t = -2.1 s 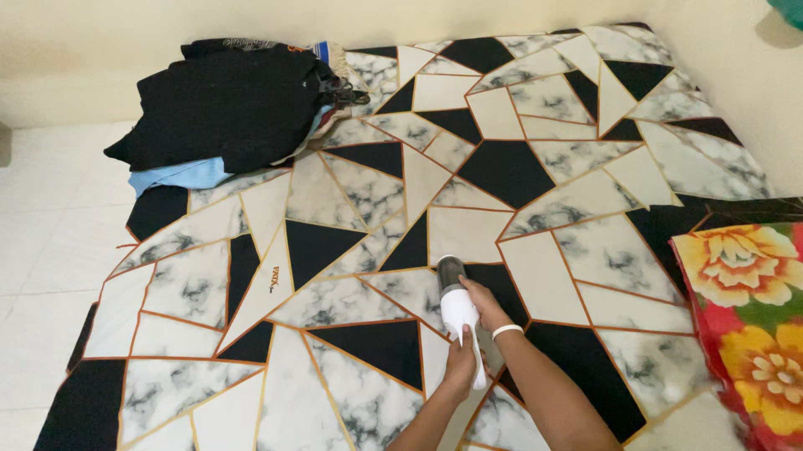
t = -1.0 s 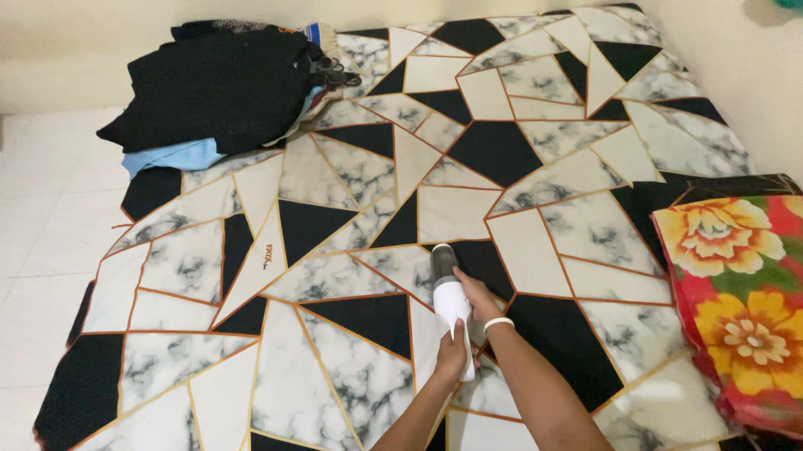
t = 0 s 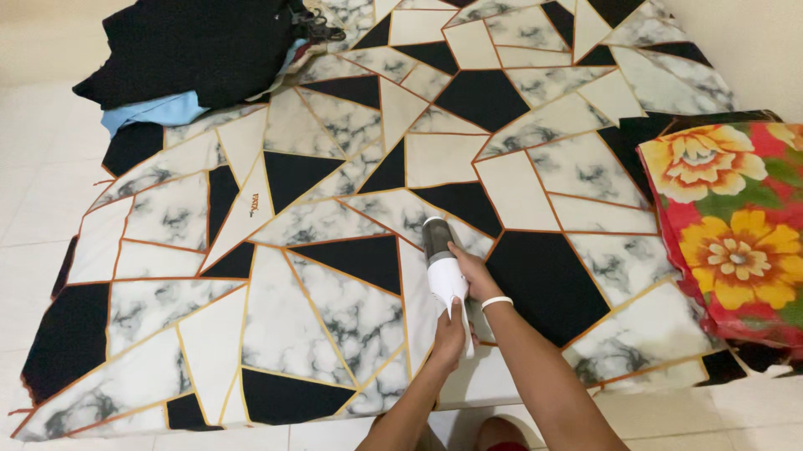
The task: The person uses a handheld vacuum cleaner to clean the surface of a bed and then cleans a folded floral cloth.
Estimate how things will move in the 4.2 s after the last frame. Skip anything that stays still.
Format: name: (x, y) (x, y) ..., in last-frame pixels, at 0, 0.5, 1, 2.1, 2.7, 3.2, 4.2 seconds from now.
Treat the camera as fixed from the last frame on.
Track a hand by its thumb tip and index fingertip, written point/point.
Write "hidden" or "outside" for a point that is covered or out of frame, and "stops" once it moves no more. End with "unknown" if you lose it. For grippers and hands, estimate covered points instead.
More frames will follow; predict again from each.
white and gray handheld vacuum cleaner: (445, 274) (451, 302) (462, 335) (480, 414) (493, 434) (498, 433) (496, 418)
left hand: (455, 298)/(470, 312) (460, 329)/(475, 343) (473, 368)/(491, 383) outside outside outside outside
right hand: (449, 243)/(445, 257) (457, 268)/(454, 285) (467, 296)/(461, 307) (490, 370)/(477, 365) (503, 394)/(484, 408) (501, 392)/(488, 410) (501, 379)/(488, 391)

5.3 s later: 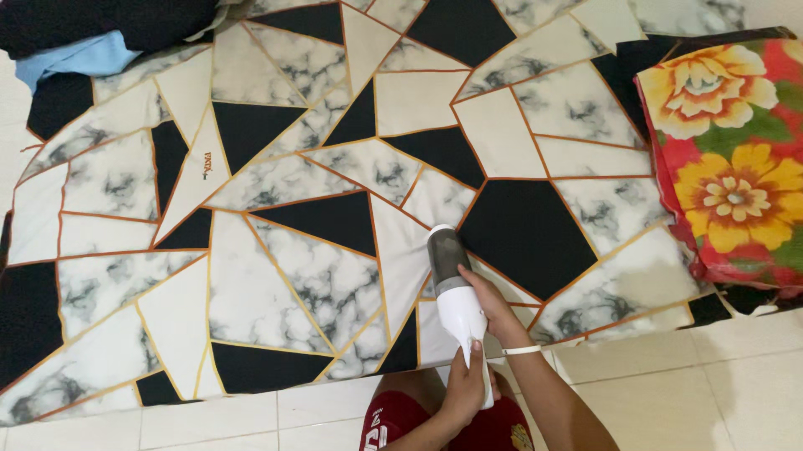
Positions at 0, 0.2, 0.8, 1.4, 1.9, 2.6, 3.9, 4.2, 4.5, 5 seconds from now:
white and gray handheld vacuum cleaner: (459, 306) (458, 301) (454, 270) (444, 245) (437, 219) (429, 182) (425, 150) (427, 149) (435, 152) (437, 156)
left hand: (476, 343)/(487, 348) (476, 337)/(488, 346) (470, 299)/(484, 311) (459, 270)/(472, 283) (452, 240)/(463, 255) (440, 199)/(452, 216) (436, 160)/(447, 177) (437, 159)/(450, 177) (445, 162)/(459, 178) (448, 170)/(462, 185)
right hand: (460, 267)/(449, 284) (460, 262)/(449, 278) (455, 233)/(447, 247) (445, 210)/(437, 226) (438, 185)/(429, 203) (429, 149)/(422, 169) (426, 117)/(420, 137) (427, 117)/(423, 136) (434, 121)/(428, 140) (437, 123)/(433, 140)

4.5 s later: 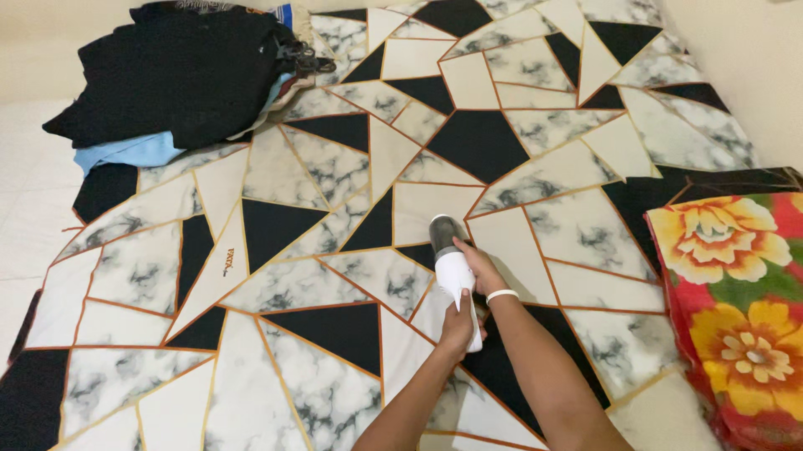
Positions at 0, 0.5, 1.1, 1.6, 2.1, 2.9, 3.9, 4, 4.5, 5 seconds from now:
white and gray handheld vacuum cleaner: (453, 272) (456, 277) (461, 293) (467, 314) (472, 339) (481, 386) (486, 450) outside outside outside
left hand: (463, 289)/(477, 304) (466, 299)/(480, 313) (470, 317)/(485, 329) (478, 343)/(492, 358) (488, 372)/(499, 385) (497, 428)/(510, 445) outside outside outside outside
right hand: (454, 239)/(447, 254) (457, 242)/(451, 255) (462, 258)/(455, 271) (469, 276)/(462, 289) (476, 299)/(465, 312) (486, 341)/(476, 353) (493, 400)/(479, 410) (494, 406)/(480, 414) (487, 426)/(471, 437) (499, 438)/(481, 443)

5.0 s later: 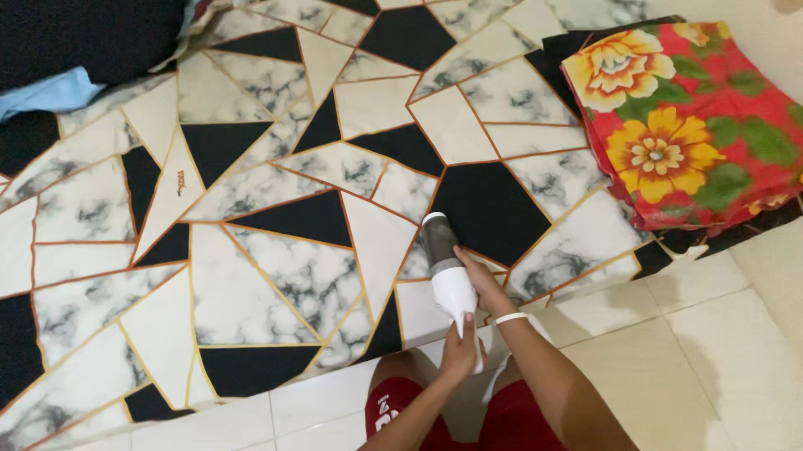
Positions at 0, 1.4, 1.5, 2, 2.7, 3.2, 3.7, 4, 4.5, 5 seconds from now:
white and gray handheld vacuum cleaner: (452, 287) (465, 288) (462, 289) (463, 287) (473, 320) (480, 343) (485, 348) (485, 343) (477, 326) (471, 308)
left hand: (467, 318)/(477, 329) (482, 312)/(491, 326) (484, 312)/(495, 326) (486, 309)/(494, 317) (491, 347)/(502, 357) (497, 369)/(510, 383) (502, 377)/(511, 388) (501, 368)/(512, 377) (494, 351)/(505, 360) (488, 333)/(500, 348)
right hand: (457, 248)/(446, 263) (456, 251)/(451, 278) (454, 253)/(449, 280) (452, 251)/(449, 274) (462, 284)/(454, 299) (471, 307)/(462, 319) (479, 311)/(468, 325) (477, 306)/(468, 315) (468, 289)/(459, 302) (463, 274)/(455, 288)

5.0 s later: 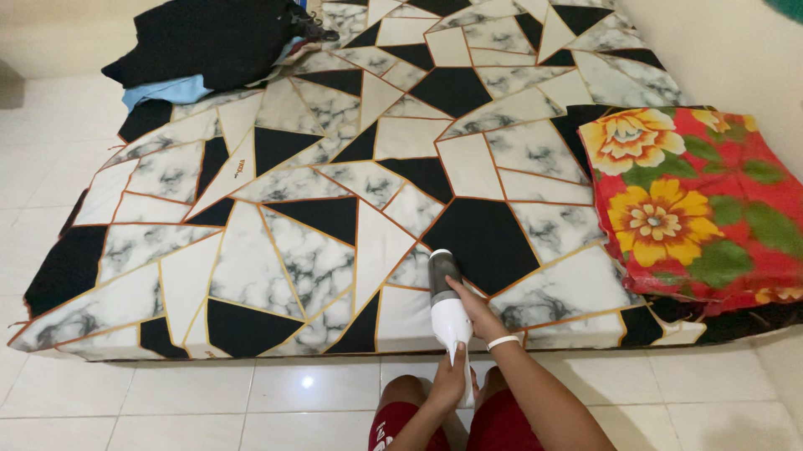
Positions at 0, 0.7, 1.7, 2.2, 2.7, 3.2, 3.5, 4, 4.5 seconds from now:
white and gray handheld vacuum cleaner: (449, 316) (447, 283) (450, 253) (453, 233) (455, 215) (458, 181) (456, 170) stops
left hand: (460, 345)/(471, 368) (455, 305)/(467, 322) (453, 273)/(467, 290) (458, 253)/(469, 270) (458, 232)/(469, 251) (459, 197)/(472, 216) (459, 184)/(470, 202) (459, 183)/(469, 197) (457, 187)/(459, 205)
right hand: (448, 278)/(439, 294) (446, 248)/(441, 264) (476, 237)/(473, 250) (500, 274)/(526, 250) (495, 264)/(520, 238) (473, 220)/(491, 193) (472, 220)/(487, 195) (488, 201)/(486, 200) (463, 203)/(467, 201)

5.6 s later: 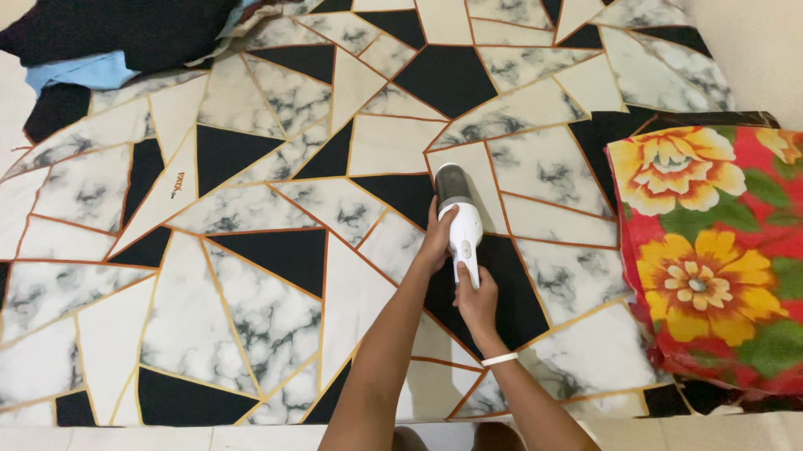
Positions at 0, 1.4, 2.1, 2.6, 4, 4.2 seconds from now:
white and gray handheld vacuum cleaner: (463, 224) (475, 304) (485, 380) (487, 410) outside outside
left hand: (454, 208)/(436, 197) (466, 291)/(445, 269) (475, 365)/(452, 333) (479, 396)/(455, 355) outside/(461, 414) outside/(463, 418)
right hand: (460, 265)/(458, 274) (477, 351)/(474, 367) (486, 434)/(480, 449) outside outside outside

